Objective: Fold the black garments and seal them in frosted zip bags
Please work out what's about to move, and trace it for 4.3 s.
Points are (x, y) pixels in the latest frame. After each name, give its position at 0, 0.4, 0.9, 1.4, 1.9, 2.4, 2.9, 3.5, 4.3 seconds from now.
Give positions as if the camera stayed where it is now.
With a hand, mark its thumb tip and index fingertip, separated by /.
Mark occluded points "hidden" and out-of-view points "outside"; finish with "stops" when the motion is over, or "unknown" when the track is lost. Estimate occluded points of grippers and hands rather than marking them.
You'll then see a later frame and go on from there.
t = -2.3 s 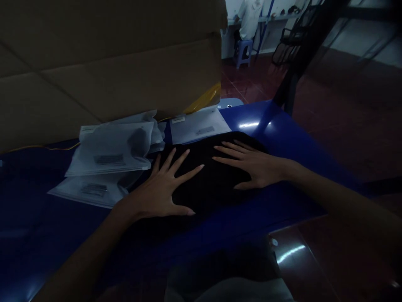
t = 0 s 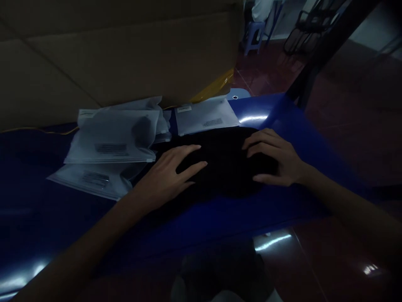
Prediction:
black garment: (210, 168) (210, 168) (214, 161) (218, 161) (218, 153) (213, 153) (213, 154) (219, 153) (239, 156)
left hand: (191, 177)/(206, 164) (170, 208)/(187, 201) (173, 184)/(192, 180) (180, 159)/(180, 151) (182, 133)/(190, 128) (205, 185)/(204, 151) (204, 186)/(208, 154) (201, 179)/(207, 152) (204, 179)/(212, 157)
right hand: (251, 182)/(244, 160) (260, 176)/(256, 175) (261, 165)/(259, 164) (267, 142)/(270, 138) (262, 142)/(257, 136) (251, 135)/(241, 131) (243, 146)/(232, 134) (258, 135)/(261, 134) (265, 138)/(248, 126)

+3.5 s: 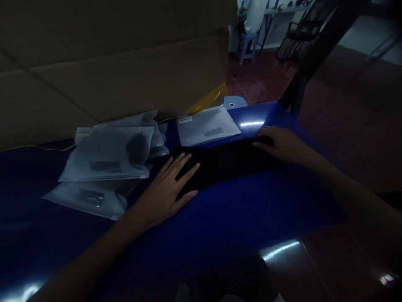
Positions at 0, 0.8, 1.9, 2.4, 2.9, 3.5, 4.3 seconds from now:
black garment: (215, 164) (233, 167) (200, 172) (207, 171) (209, 168) (216, 165) (201, 182)
left hand: (197, 191)/(202, 164) (200, 191)/(207, 168) (190, 181)/(201, 158) (192, 188)/(201, 175) (193, 190)/(201, 172) (196, 196)/(207, 180) (199, 192)/(204, 166)
right hand: (252, 144)/(256, 143) (257, 149)/(242, 136) (210, 181)/(199, 158) (217, 167)/(207, 160) (219, 161)/(226, 138) (229, 154)/(225, 130) (209, 218)/(205, 198)

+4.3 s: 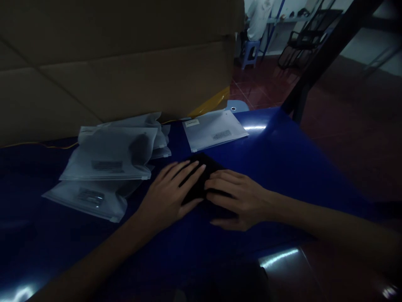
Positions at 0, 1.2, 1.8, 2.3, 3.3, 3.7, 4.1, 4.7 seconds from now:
black garment: (203, 185) (206, 191) (206, 192) (205, 193) (201, 199) (205, 189) (209, 184) (207, 177)
frosted zip bag: (214, 130) (209, 136) (202, 147) (202, 150) (207, 154) (205, 156) (207, 159) (209, 168)
left hand: (201, 195)/(207, 169) (198, 185)/(193, 159) (181, 171)/(185, 168) (183, 176)/(193, 169) (186, 181)/(196, 172) (193, 186)/(202, 179) (193, 191)/(203, 186) (199, 199)/(208, 198)
right hand: (210, 222)/(206, 201) (217, 205)/(206, 189) (223, 190)/(207, 187) (223, 193)/(207, 188) (222, 195)/(198, 191) (229, 174)/(205, 164) (228, 174)/(212, 166) (232, 173)/(219, 166)

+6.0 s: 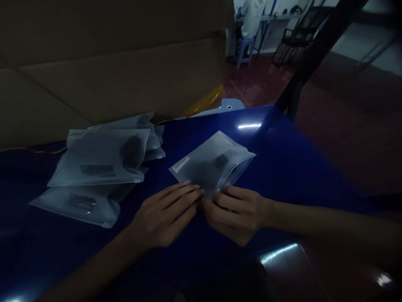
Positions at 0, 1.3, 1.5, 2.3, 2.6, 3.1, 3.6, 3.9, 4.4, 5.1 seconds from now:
black garment: (209, 171) (199, 160) (195, 168) hidden hidden hidden hidden hidden hidden hidden
frosted zip bag: (212, 164) (199, 158) (196, 166) (201, 177) (200, 179) (197, 180) (209, 165) (228, 145) (251, 121) (255, 116)
left hand: (193, 206)/(202, 202) (173, 185)/(179, 187) (175, 190)/(172, 196) (201, 209)/(200, 167) (202, 217)/(201, 170) (203, 218)/(199, 169) (197, 201)/(190, 161) (196, 200)/(192, 164) (195, 201)/(192, 166) (166, 171)/(154, 140)
right hand: (208, 215)/(204, 209) (246, 156)/(242, 162) (234, 163)/(233, 165) (204, 212)/(197, 168) (204, 215)/(198, 168) (204, 206)/(198, 168) (212, 183)/(199, 177) (228, 161)/(216, 149) (256, 138)/(247, 119) (227, 169)/(205, 154)

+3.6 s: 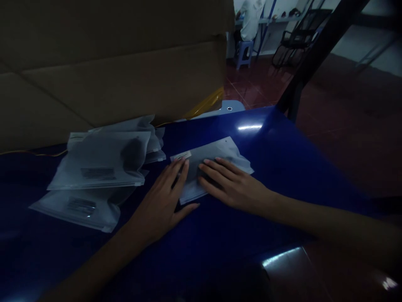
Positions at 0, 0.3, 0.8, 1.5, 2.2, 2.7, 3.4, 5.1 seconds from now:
frosted zip bag: (210, 169) (229, 147) (252, 123) (256, 119) stops
frosted zip bag: (101, 160) (101, 160) (101, 160) (102, 160) (170, 172) (163, 179) (167, 180) (204, 166)
black garment: hidden hidden hidden hidden (167, 169) (162, 175) (166, 177) (193, 170)
left hand: (198, 204)/(191, 164) (197, 203)/(193, 166) (196, 204)/(193, 169) (167, 173)/(155, 143) (181, 191)/(203, 175) (197, 202)/(204, 189) (195, 202)/(205, 198) (184, 193)/(191, 195)
right hand: (213, 186)/(200, 179) (229, 163)/(217, 151) (257, 139)/(247, 121) (228, 171)/(206, 157) (216, 187)/(212, 183) (216, 194)/(214, 195) (216, 191)/(219, 198) (214, 187)/(198, 177)

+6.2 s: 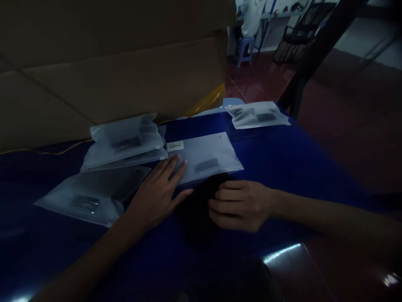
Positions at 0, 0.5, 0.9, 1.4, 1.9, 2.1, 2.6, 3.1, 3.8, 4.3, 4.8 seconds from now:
frosted zip bag: (202, 158) (202, 137) (199, 133) stops
black garment: (204, 208) (207, 179) (207, 180) (209, 188) (207, 184) (206, 186) (204, 186) (213, 170) (204, 175) (205, 174) (210, 215)
left hand: (191, 191)/(187, 162) (181, 182)/(185, 157) (185, 184)/(183, 152) (190, 196)/(190, 157) (174, 179)/(185, 159) (181, 183)/(187, 173) (173, 187)/(189, 169) (175, 179)/(173, 167) (169, 171)/(167, 166) (168, 167)/(164, 163) (166, 203)/(169, 195)
right hand: (213, 215)/(211, 216) (220, 207)/(209, 195) (217, 197)/(205, 189) (217, 175)/(217, 181) (232, 153)/(224, 141) (215, 190)/(209, 173) (234, 166)/(224, 150) (267, 151)/(258, 142) (225, 168)/(221, 146) (234, 150)/(234, 145) (279, 240)/(270, 233)

